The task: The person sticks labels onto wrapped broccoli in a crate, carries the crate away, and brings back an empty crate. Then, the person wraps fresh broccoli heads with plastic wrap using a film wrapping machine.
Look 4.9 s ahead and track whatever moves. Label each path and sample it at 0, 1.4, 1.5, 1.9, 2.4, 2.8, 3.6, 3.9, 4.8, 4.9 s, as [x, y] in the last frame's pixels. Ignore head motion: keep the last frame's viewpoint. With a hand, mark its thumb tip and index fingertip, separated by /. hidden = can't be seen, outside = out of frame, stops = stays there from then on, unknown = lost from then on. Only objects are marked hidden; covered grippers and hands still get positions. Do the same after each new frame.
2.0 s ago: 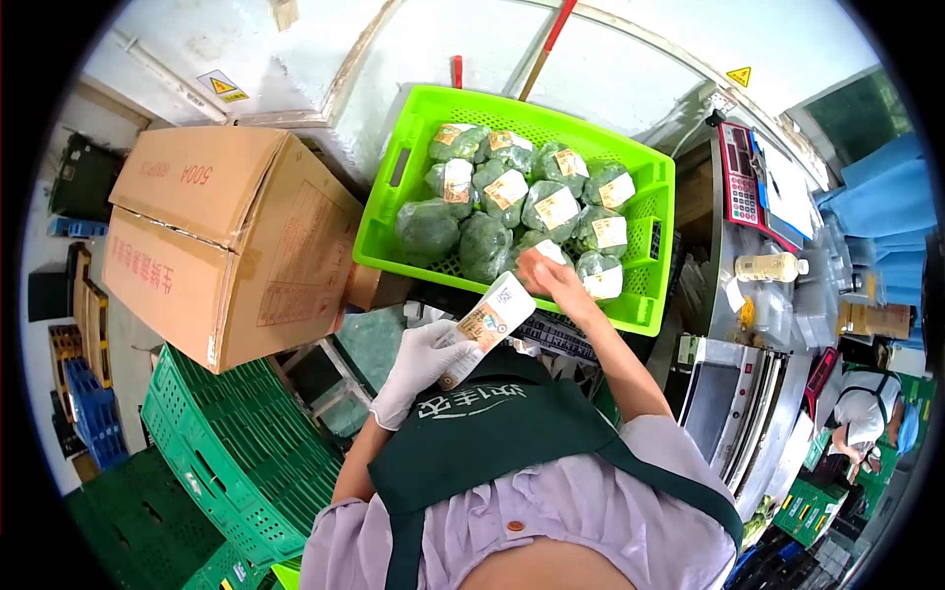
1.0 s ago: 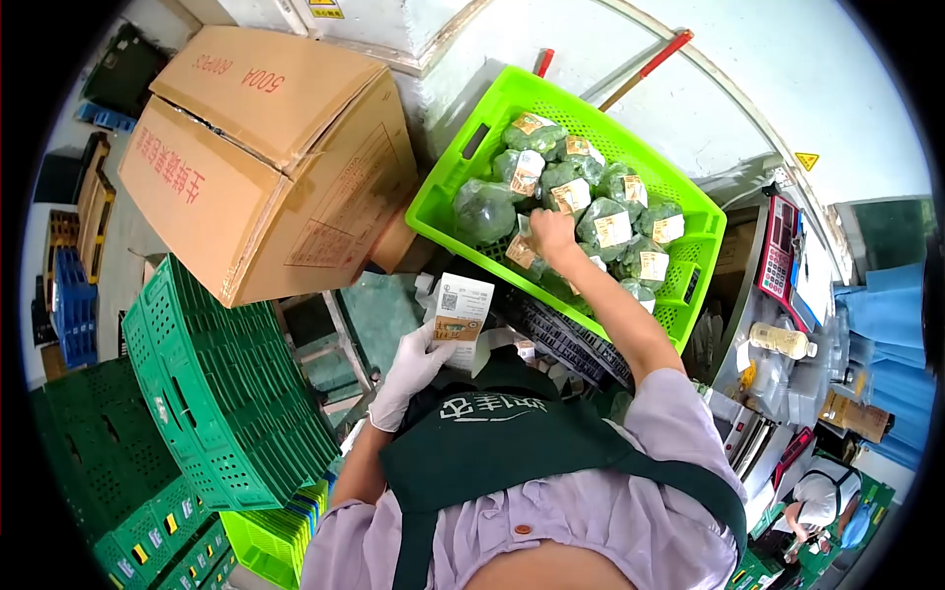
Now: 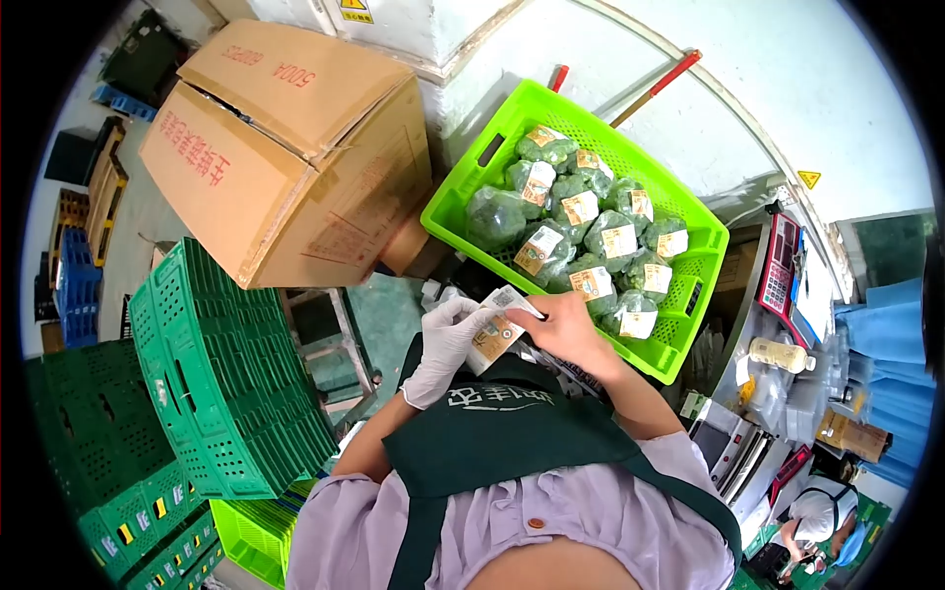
lime green plastic crate: [579, 229] [579, 229] [579, 229] [579, 229] [579, 229] [579, 229] [579, 229] [579, 218] [559, 239] [553, 246]
strip of product labels: [495, 329] [426, 304] [435, 303] [520, 354] [577, 456] [654, 448] [659, 431] stops
white and orange label: [537, 249] [537, 249] [537, 249] [537, 249] [537, 249] [537, 249] [537, 249] [537, 249] [526, 247] [517, 246]
white and orange label: [499, 326] [499, 220] [501, 220] [507, 225] [507, 225] [507, 225] [507, 225] [507, 225] [500, 220] [492, 215]
left hand: [489, 318]/[484, 300] [416, 322]/[413, 309] [423, 321]/[419, 309] [494, 360]/[522, 325] [606, 457]/[610, 450] [680, 444]/[674, 445] [654, 385]/[651, 379] [511, 220]/[508, 212] [527, 119]/[516, 133] [530, 116]/[521, 129]
right hand: [511, 316]/[517, 313] [487, 227]/[518, 218] [491, 233]/[522, 221] [552, 350]/[555, 345] [610, 468]/[617, 468] [629, 503]/[636, 500] [638, 495]/[641, 491] [638, 461]/[643, 457] [678, 322]/[678, 332] [664, 342]/[661, 352]

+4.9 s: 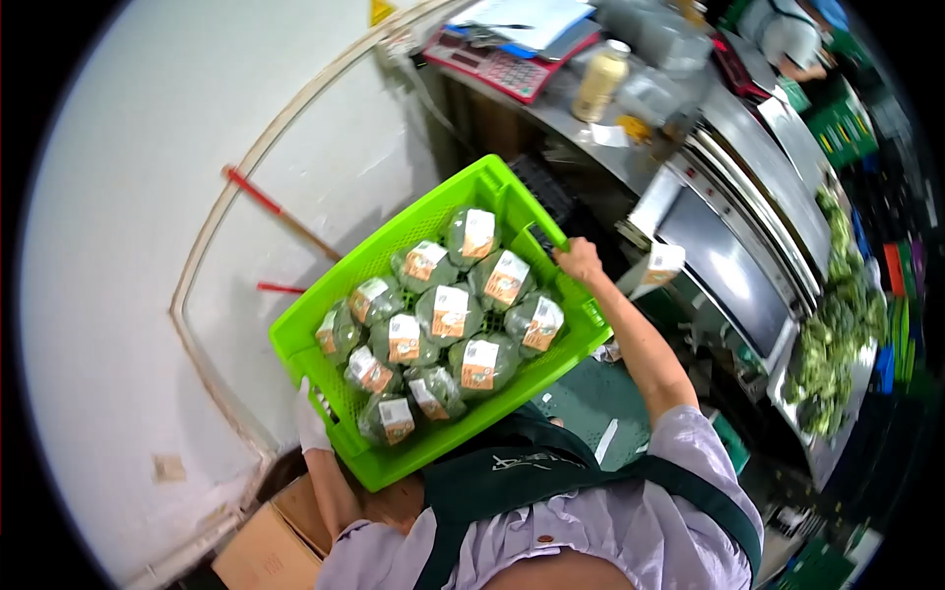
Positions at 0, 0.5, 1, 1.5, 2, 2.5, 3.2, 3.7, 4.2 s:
lime green plastic crate: [439, 322] [447, 309] [510, 333] [617, 398] [674, 460] [692, 487] [695, 532] [695, 562] [696, 577]
white and orange label: [427, 398] hidden hidden hidden [672, 519] [705, 503] [730, 530] [726, 570] [729, 583]
white and orange label: [396, 420] [458, 459] [538, 499] [626, 532] [683, 517] [721, 486] [748, 511] [742, 557] [744, 571]
left hand: [302, 378]/[315, 384] [394, 317]/[408, 315] [532, 361]/[528, 358] [633, 416]/[616, 409] [748, 426]/[728, 427] [785, 434]/[776, 429] [793, 503]/[789, 497] [778, 547]/[775, 542] [773, 569]/[772, 565]
right hand: [552, 251]/[564, 249] [613, 325]/[615, 328] [689, 452]/[687, 447] [718, 519]/[714, 515] [693, 578]/[687, 580] outside outside outside outside

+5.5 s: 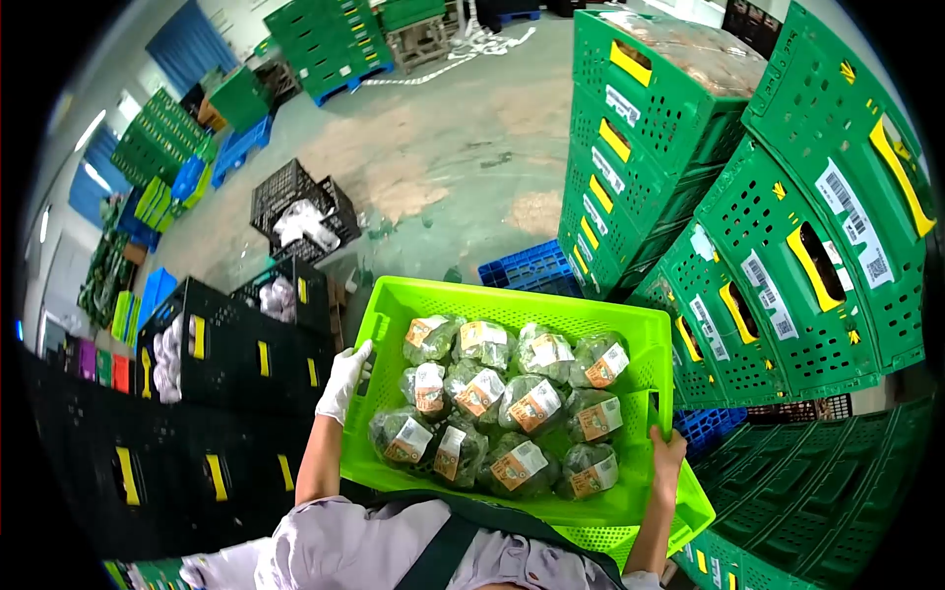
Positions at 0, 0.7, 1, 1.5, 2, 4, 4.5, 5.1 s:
lime green plastic crate: [505, 401] [476, 273] [497, 291] [535, 310] [540, 312] [543, 325] [543, 325] hidden
lime green plastic crate: [664, 524] [664, 524] [664, 524] [664, 524] [664, 524] outside outside hidden
white and orange label: [449, 451] [413, 277] [446, 286] [497, 293] [513, 290] hidden hidden hidden
white and orange label: [409, 441] [395, 261] [433, 267] [489, 275] [506, 274] hidden hidden hidden
left hand: [370, 344]/[369, 356] [409, 197]/[407, 208] [459, 204]/[453, 215] [520, 231]/[513, 236] [521, 259]/[519, 255] [559, 543]/[584, 545] outside outside
right hand: [652, 431]/[658, 431] [542, 359]/[554, 367] [540, 387]/[550, 408] [546, 401]/[549, 414] [551, 364]/[556, 376] outside outside unknown

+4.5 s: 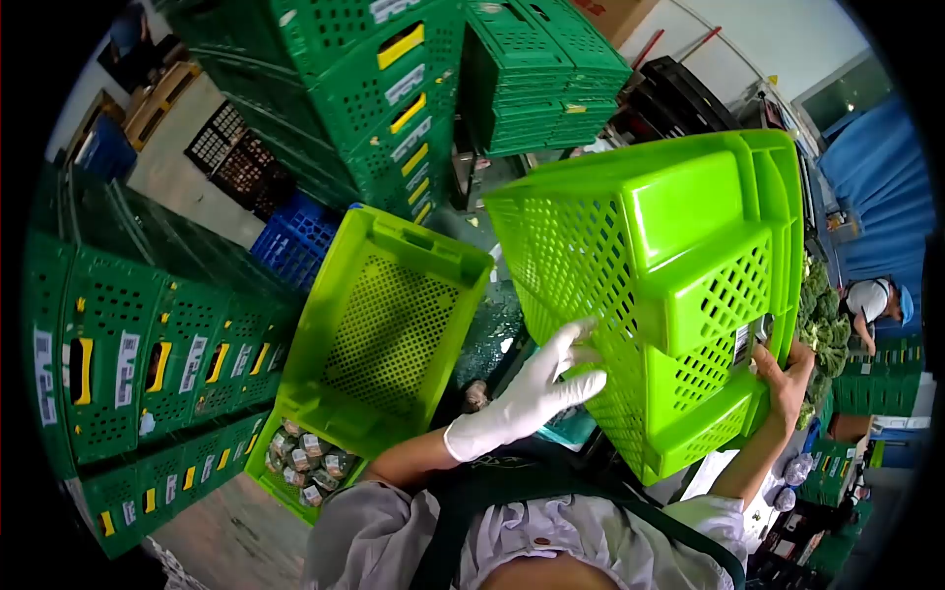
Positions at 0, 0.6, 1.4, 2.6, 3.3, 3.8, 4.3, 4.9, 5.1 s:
lime green plastic crate: [657, 295] [747, 211] [705, 80] [703, 79] [710, 78] stops
left hand: [603, 378]/[591, 318] [726, 232]/[695, 205] [693, 83]/[682, 77] [653, 26]/[656, 35] [727, 100]/[722, 99] [730, 96]/[731, 95] [741, 101]/[741, 100] [744, 105]/[746, 106] [748, 108]/[750, 106]
right hand: [757, 348]/[762, 350] [790, 258]/[792, 267] [740, 86]/[748, 88] [728, 74]/[728, 77] [709, 144]/[707, 149] [721, 194]/[719, 199] [696, 198]/[693, 197] [708, 198]/[705, 198] [709, 200]/[707, 198]

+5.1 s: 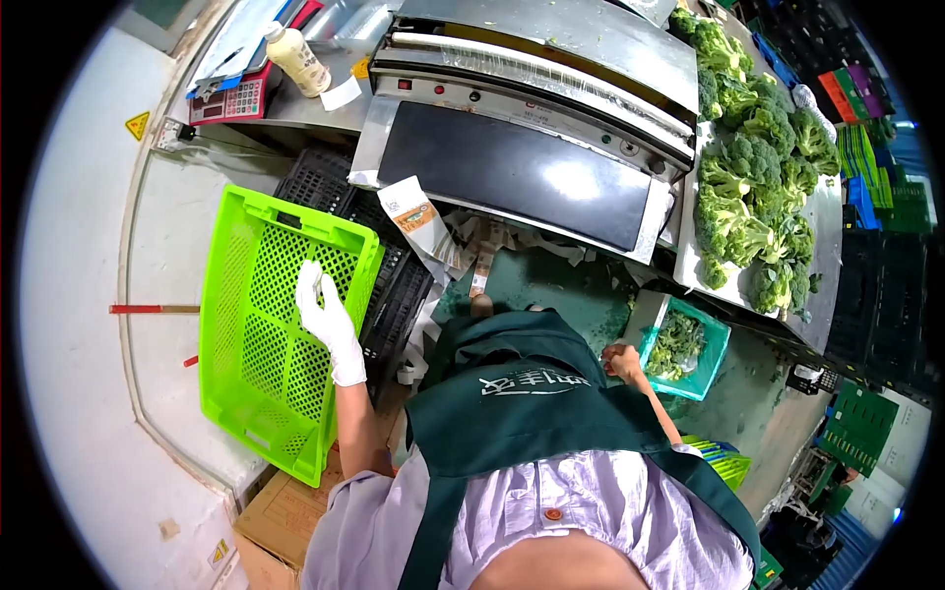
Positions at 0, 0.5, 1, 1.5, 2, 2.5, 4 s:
left hand: [326, 278]/[308, 265] [368, 202]/[344, 180] [492, 163]/[477, 138] [525, 192]/[514, 167] [509, 165]/[508, 139] [380, 150]/[373, 129] [461, 63]/[459, 41]
right hand: [608, 356]/[602, 355] [621, 348]/[621, 345] [643, 348]/[645, 348] [659, 321]/[654, 322] [656, 345]/[658, 345] [624, 340]/[620, 338] [820, 143]/[829, 139]

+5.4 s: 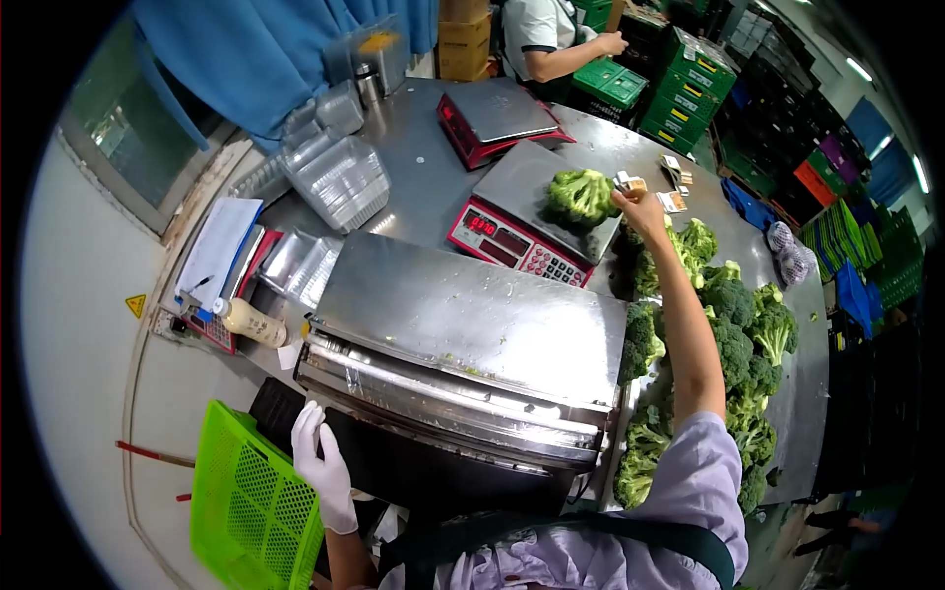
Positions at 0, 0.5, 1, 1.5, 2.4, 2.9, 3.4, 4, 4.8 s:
fresh broccoli head: [582, 198] [581, 199] [468, 298] stops
clear plastic wrap film: [450, 398] [450, 398] [450, 398] [458, 381] [448, 396] [448, 370] [481, 367] [480, 366] [470, 375]
left hand: [322, 428]/[317, 412] [313, 444]/[309, 430] [351, 412]/[348, 396] [391, 390]/[399, 372] [332, 399]/[335, 399] [343, 349]/[345, 348] [368, 350]/[370, 344] [368, 351]/[366, 347] [349, 372]/[347, 369]
right hand: [611, 194]/[621, 200] [589, 210]/[608, 199] [482, 324]/[514, 289] [519, 439]/[506, 428] [648, 487]/[640, 482] [537, 418]/[534, 412] [575, 397]/[572, 401] [592, 406]/[588, 397] [586, 432]/[589, 433]

